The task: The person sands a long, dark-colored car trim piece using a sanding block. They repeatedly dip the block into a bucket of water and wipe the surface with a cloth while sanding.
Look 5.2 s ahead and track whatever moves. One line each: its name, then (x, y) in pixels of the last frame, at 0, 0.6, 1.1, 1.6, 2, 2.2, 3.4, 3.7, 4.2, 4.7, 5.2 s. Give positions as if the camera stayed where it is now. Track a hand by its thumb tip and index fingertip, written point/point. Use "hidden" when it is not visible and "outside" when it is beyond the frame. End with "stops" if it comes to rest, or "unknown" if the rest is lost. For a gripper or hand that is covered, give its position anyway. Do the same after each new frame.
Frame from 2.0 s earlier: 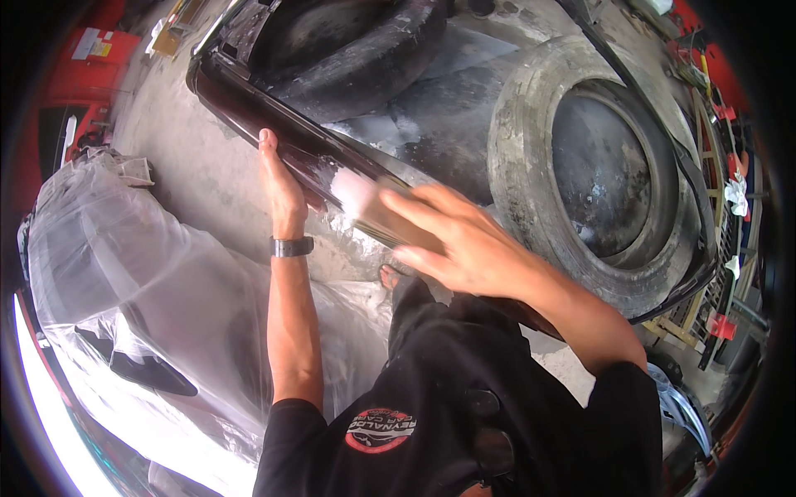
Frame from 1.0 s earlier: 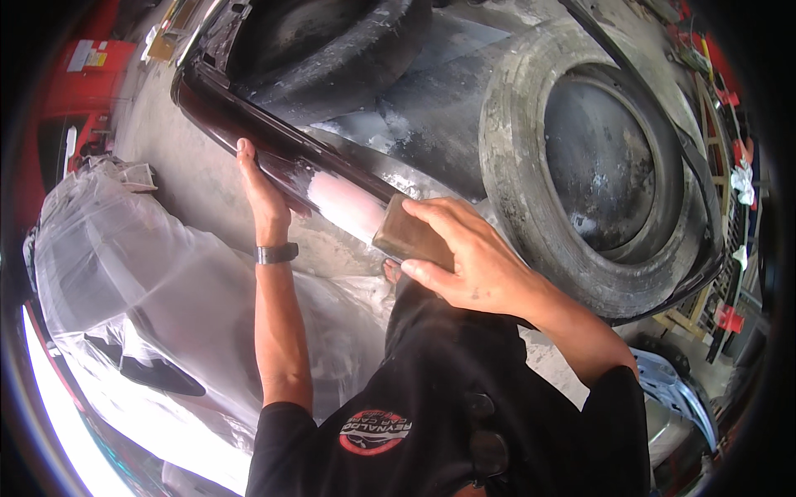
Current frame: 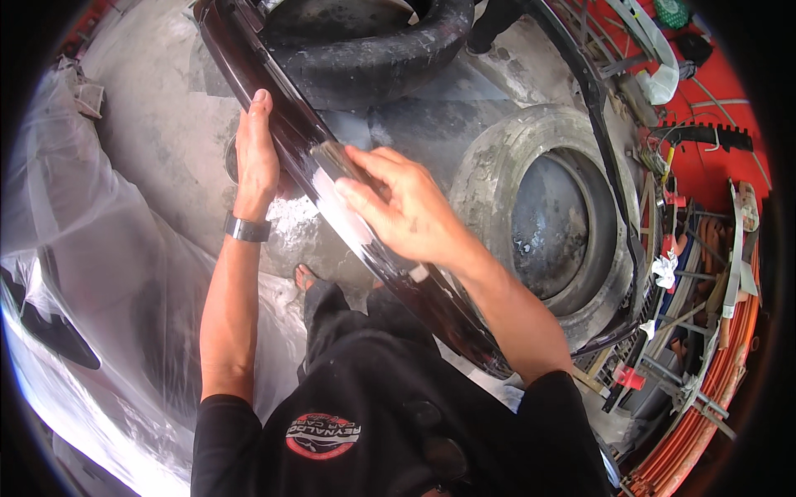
brown sanding block: (357, 186) (399, 235) (354, 203) (394, 251) (360, 219) (364, 221) (335, 183) (343, 200) (369, 147) (426, 303) (393, 248)
left hand: (261, 97)/(275, 103) (262, 96)/(269, 95) (246, 100)/(265, 100) (233, 102)/(249, 94) (236, 100)/(256, 94) (235, 101)/(256, 96) (239, 102)/(259, 95) (235, 105)/(254, 97) (233, 102)/(250, 95) (234, 101)/(250, 94) (235, 103)/(250, 105)
right hand: (353, 211)/(359, 164) (377, 241)/(382, 191) (350, 225)/(358, 172) (367, 262)/(378, 200) (341, 233)/(356, 175) (345, 238)/(359, 177) (331, 218)/(346, 161) (337, 228)/(350, 170) (350, 113)/(327, 111) (396, 278)/(369, 219) (370, 266)/(388, 211)

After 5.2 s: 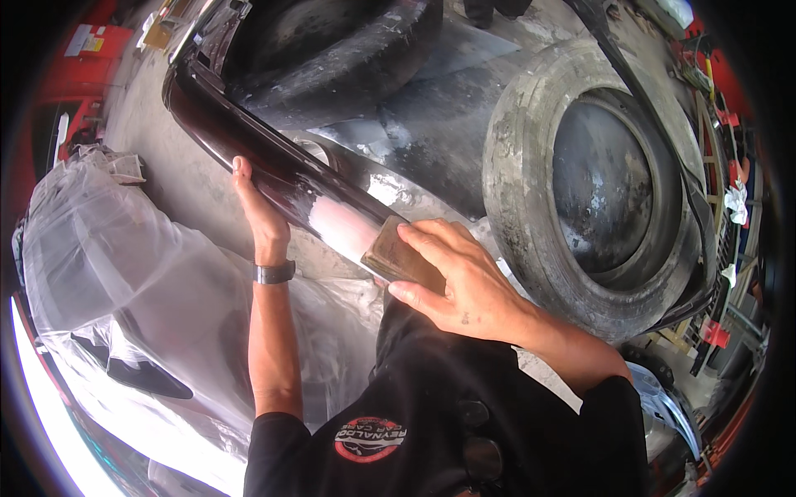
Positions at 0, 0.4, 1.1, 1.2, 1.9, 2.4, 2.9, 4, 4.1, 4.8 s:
brown sanding block: (412, 262) (378, 248) (350, 221) (336, 213) (377, 242) (371, 239) (359, 235) (323, 205) (342, 223) (467, 335)
right hand: (391, 286)/(400, 224) (362, 272)/(371, 205) (345, 256)/(353, 191) (329, 241)/(336, 178) (364, 268)/(369, 199) (357, 261)/(368, 197) (356, 274)/(362, 199) (307, 232)/(314, 168) (309, 233)/(314, 172) (441, 341)/(420, 278)

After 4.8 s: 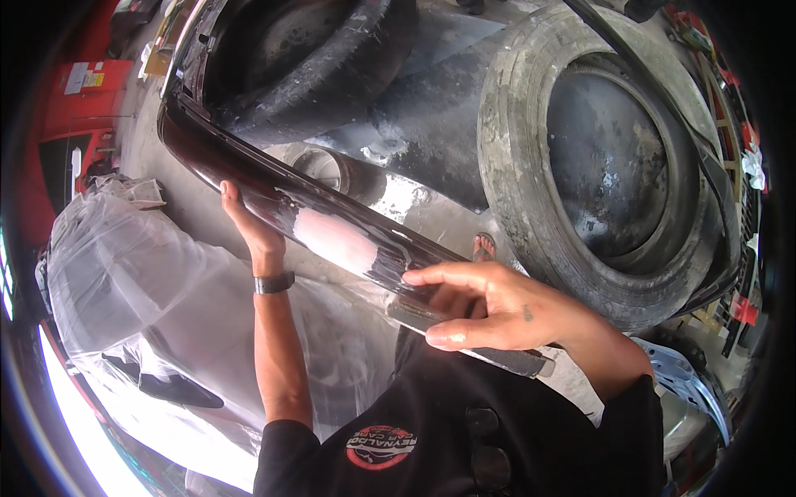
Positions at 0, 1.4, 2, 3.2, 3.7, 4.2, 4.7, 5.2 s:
brown sanding block: (463, 337) (401, 268) (592, 273) (303, 366) (284, 230) (341, 194) (366, 171) (351, 180)
pink cloth: hidden hidden (241, 238) (202, 233) (265, 231) (323, 201) (348, 193) (369, 186)
left hand: (221, 185)/(241, 165) (236, 185)/(248, 169) (189, 205)/(194, 198) (170, 169)/(180, 170) (246, 228)/(250, 225) (324, 196)/(324, 200) (353, 181)/(353, 187) (361, 185)/(372, 185)
right hand: (427, 346)/(415, 279) (385, 299)/(390, 231) (590, 251)/(587, 197) (295, 382)/(286, 306) (270, 205)/(275, 224) (325, 196)/(349, 187) (364, 178)/(364, 159) (340, 179)/(354, 168)

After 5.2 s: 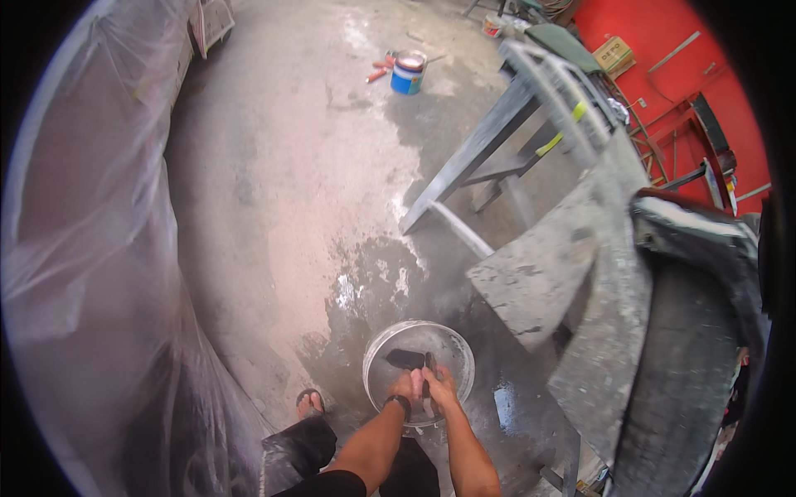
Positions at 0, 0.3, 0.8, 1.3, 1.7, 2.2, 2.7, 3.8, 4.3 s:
brown sanding block: (427, 379) (478, 473) outside outside hidden hidden hidden hidden hidden
pink cloth: (415, 380) (443, 409) hidden hidden hidden hidden hidden hidden hidden
left hand: (411, 373)/(415, 378) (435, 381)/(461, 387) unknown
right hand: (422, 370)/(436, 365) (474, 470)/(500, 456) outside outside unknown

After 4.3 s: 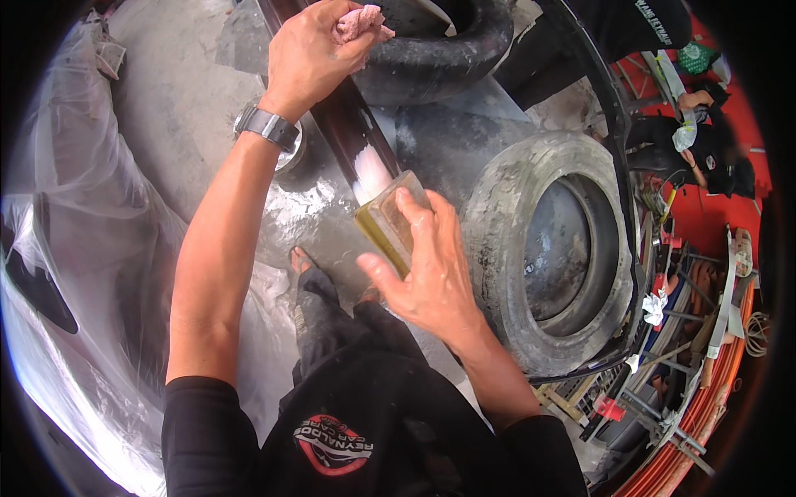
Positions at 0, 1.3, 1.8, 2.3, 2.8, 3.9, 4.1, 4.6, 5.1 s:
brown sanding block: (399, 227) (397, 177) (389, 211) (393, 218) (387, 194) (406, 239) (402, 237) (414, 260) (373, 186)
pink cloth: (361, 24) (354, 24) (347, 23) (353, 26) (348, 24) (337, 24) stops
left hand: (375, 32)/(361, 14) (365, 28)/(355, 12) (355, 28)/(345, 15) (362, 30)/(353, 14) (361, 32)/(349, 15) (346, 27)/(335, 14) (354, 27)/(347, 17) (347, 23)/(343, 15) (360, 22)/(356, 18)
right hand: (375, 252)/(398, 191) (380, 207)/(392, 151) (373, 243)/(382, 185) (377, 248)/(385, 194) (370, 223)/(374, 168) (386, 273)/(396, 214) (382, 274)/(395, 211) (392, 292)/(409, 233) (361, 230)/(377, 164)

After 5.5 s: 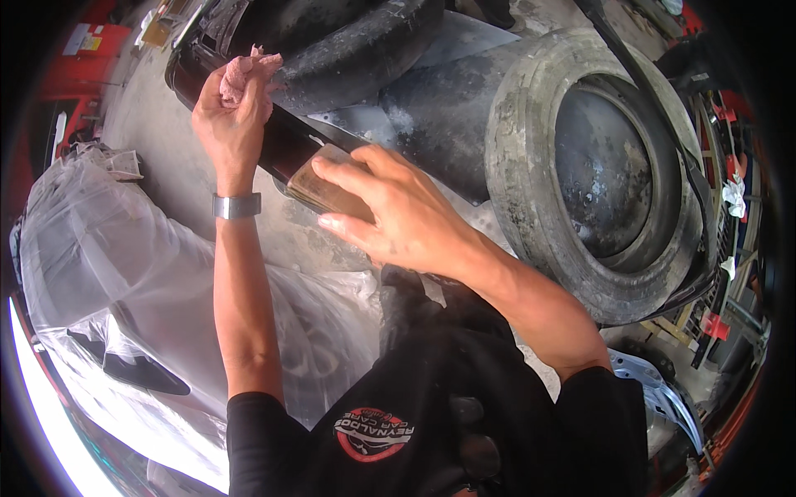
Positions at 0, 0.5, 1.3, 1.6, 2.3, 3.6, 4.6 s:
brown sanding block: (336, 190) (400, 237) (401, 232) (405, 236) (366, 215) (425, 264) (371, 199)
right hand: (331, 231)/(319, 165) (392, 271)/(384, 211) (393, 264)/(386, 202) (400, 268)/(394, 210) (361, 248)/(350, 186) (417, 295)/(407, 240) (368, 229)/(354, 175)

